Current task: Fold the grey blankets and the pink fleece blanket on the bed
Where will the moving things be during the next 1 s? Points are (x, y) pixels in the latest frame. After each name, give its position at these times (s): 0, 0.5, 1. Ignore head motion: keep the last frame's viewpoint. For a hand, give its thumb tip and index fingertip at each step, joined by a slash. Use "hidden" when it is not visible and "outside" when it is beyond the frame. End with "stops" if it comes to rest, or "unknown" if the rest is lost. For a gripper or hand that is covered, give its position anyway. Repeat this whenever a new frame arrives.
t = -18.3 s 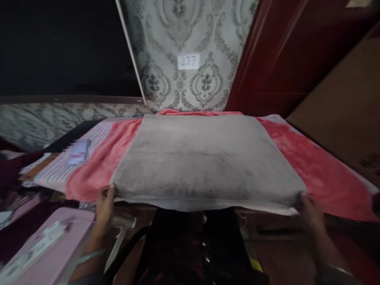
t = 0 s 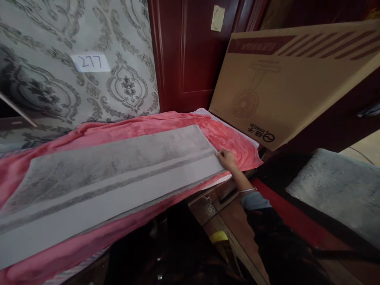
grey blanket: (122, 178) (119, 180) (132, 177)
right hand: (214, 154)/(219, 157) (215, 155)/(219, 158) (195, 154)/(195, 146)

